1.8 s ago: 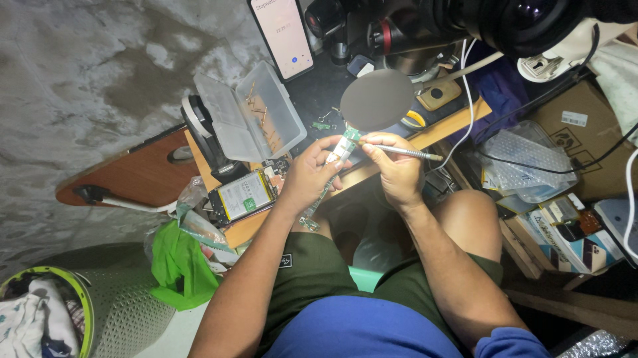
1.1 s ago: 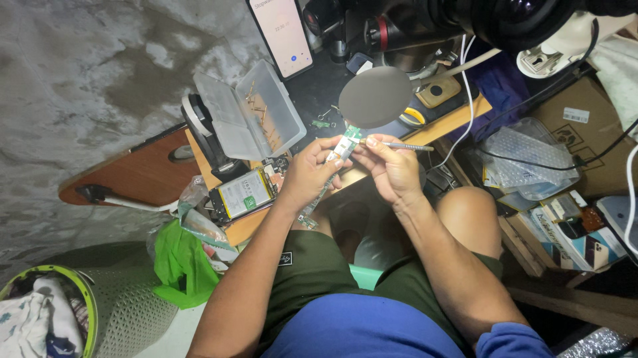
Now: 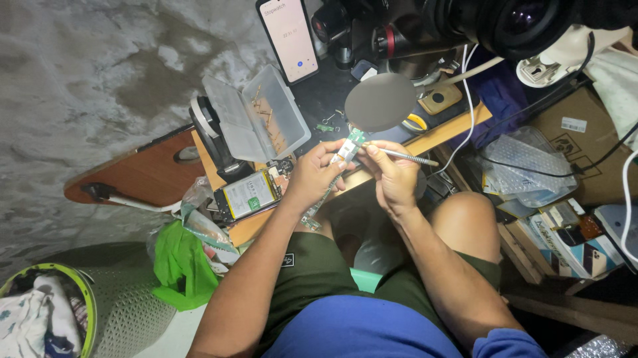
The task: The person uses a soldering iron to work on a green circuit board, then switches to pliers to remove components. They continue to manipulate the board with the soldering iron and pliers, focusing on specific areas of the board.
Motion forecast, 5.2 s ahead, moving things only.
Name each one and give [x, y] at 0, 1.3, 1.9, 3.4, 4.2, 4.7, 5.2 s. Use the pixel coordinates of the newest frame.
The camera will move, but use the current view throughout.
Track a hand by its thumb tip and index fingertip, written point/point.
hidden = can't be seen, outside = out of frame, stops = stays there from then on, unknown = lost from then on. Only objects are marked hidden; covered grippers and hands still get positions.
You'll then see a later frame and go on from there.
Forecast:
long green circuit board: [337, 167] [334, 172] [334, 172] [330, 176] [342, 170] [341, 170] [326, 152]
slim silver pen-like tool: [397, 154] [397, 153] [399, 154] [373, 175] [387, 170] [388, 167] [383, 183]
left hand: [345, 163]/[346, 143] [342, 164]/[344, 143] [342, 167]/[342, 144] [330, 163]/[331, 141] [335, 163]/[334, 141] [337, 162]/[332, 141] [318, 147]/[319, 139]
right hand: [373, 149]/[373, 144] [375, 148]/[374, 144] [376, 151]/[376, 148] [350, 164]/[350, 156] [361, 161]/[361, 153] [363, 159]/[363, 150] [354, 180]/[354, 172]

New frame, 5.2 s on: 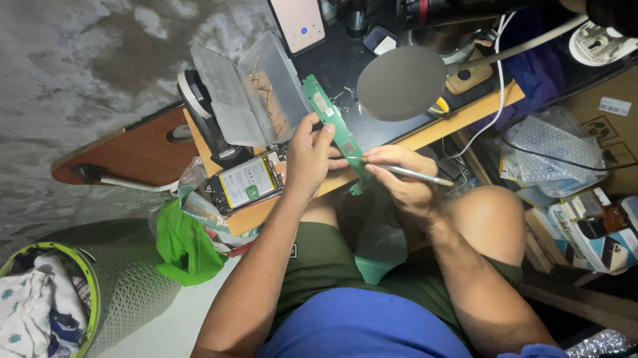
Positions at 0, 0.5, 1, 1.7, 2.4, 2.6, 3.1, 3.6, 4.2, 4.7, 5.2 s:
long green circuit board: [339, 131] [343, 138] [345, 142] [346, 142] [345, 140] [343, 136] [336, 142] [324, 144] [373, 121] [349, 128] [350, 127]
slim silver pen-like tool: [405, 172] [400, 171] [398, 179] [397, 181] [409, 176] [408, 155] hidden hidden [389, 97] stops
left hand: [331, 126]/[331, 116] [339, 133]/[346, 127] [341, 134]/[349, 132] [341, 136]/[349, 128] [340, 135]/[348, 126] [339, 132]/[345, 121] [334, 140]/[333, 129] [322, 140]/[320, 134] [373, 123]/[369, 113] [350, 130]/[346, 118] [350, 130]/[345, 118]
right hand: [372, 168]/[372, 159] [369, 167]/[371, 156] [366, 170]/[367, 159] [367, 173]/[364, 161] [376, 159]/[377, 151] [404, 144]/[406, 136] [405, 112]/[402, 112] [395, 123]/[406, 123] [547, 184]/[559, 177] [620, 215]/outside [575, 247]/[606, 235]

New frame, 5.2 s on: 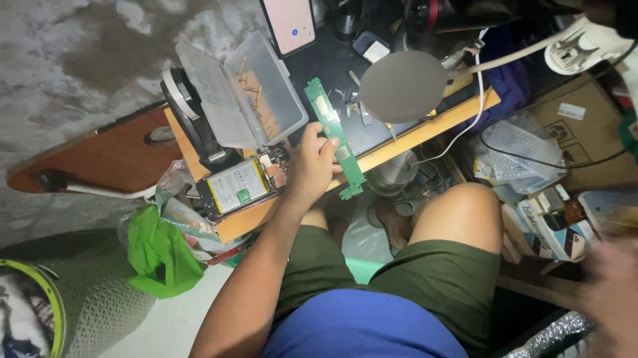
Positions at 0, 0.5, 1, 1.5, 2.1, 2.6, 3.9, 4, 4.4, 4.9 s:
long green circuit board: [336, 136] [337, 137] [338, 137] [337, 138] [338, 139] [339, 138] [346, 148] stops
left hand: [337, 139]/[331, 127] [337, 140]/[329, 128] [338, 139]/[330, 127] [339, 142]/[334, 131] [338, 143]/[332, 129] [339, 142]/[336, 128] [347, 144]/[348, 132] [348, 145]/[348, 130] [350, 146]/[352, 129] [346, 144]/[357, 132]
right hand: [554, 248]/[582, 236] [373, 193]/[391, 184] [377, 186]/[388, 158] [379, 182]/[384, 158] [382, 182]/[385, 158] [378, 181]/[386, 159] [384, 188]/[402, 177] [384, 188]/[402, 175] [384, 187]/[396, 168] [375, 185]/[380, 165]

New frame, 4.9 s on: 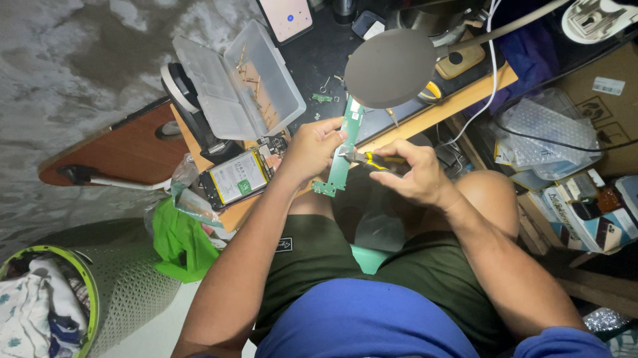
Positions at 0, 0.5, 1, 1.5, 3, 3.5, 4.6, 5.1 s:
long green circuit board: [348, 141] [348, 140] [349, 143] [350, 138] [346, 130] [344, 133] [344, 137] [352, 126]
yellow and black cutting pliers: [378, 161] [372, 163] [380, 162] [380, 160] [378, 149] [378, 151] [382, 148] [390, 139]
small metal shield piece: hidden hidden hidden hidden [352, 144] [353, 147] [347, 149] [139, 199]
left hand: [344, 134]/[356, 121] [343, 133]/[356, 121] [347, 133]/[355, 118] [344, 130]/[357, 116] [335, 138]/[329, 122] [347, 154]/[342, 153] [343, 157]/[336, 152] [168, 191]/[161, 191]
right hand: [376, 175]/[381, 154] [377, 172]/[375, 160] [383, 159]/[379, 158] [389, 152]/[379, 156] [368, 165]/[364, 151] [368, 168]/[364, 154] [371, 164]/[367, 153] [377, 157]/[376, 143]

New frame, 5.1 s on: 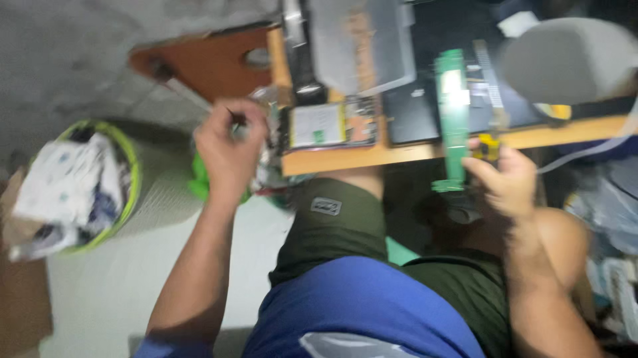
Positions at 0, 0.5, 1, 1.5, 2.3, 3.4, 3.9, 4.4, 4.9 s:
long green circuit board: [454, 119] [453, 126] [447, 132] [431, 150] [431, 171] [435, 179] [420, 160] stops
yellow and black cutting pliers: [488, 147] [489, 155] [484, 159] [467, 173] [460, 172] [483, 154] [455, 171] stops
left hand: [259, 116]/[254, 113] [257, 141]/[252, 138] [226, 119]/[222, 122] [432, 138]/[440, 116] [432, 159]/[440, 134] [432, 181]/[445, 175] [418, 164]/[419, 132] stops
right hand: [466, 160]/[470, 146] [465, 165]/[469, 151] [462, 170]/[464, 155] [449, 184]/[448, 165] [452, 184]/[479, 189] [462, 167]/[470, 166] [444, 185]/[466, 182] [446, 185]/[467, 182] [447, 183]/[469, 177]

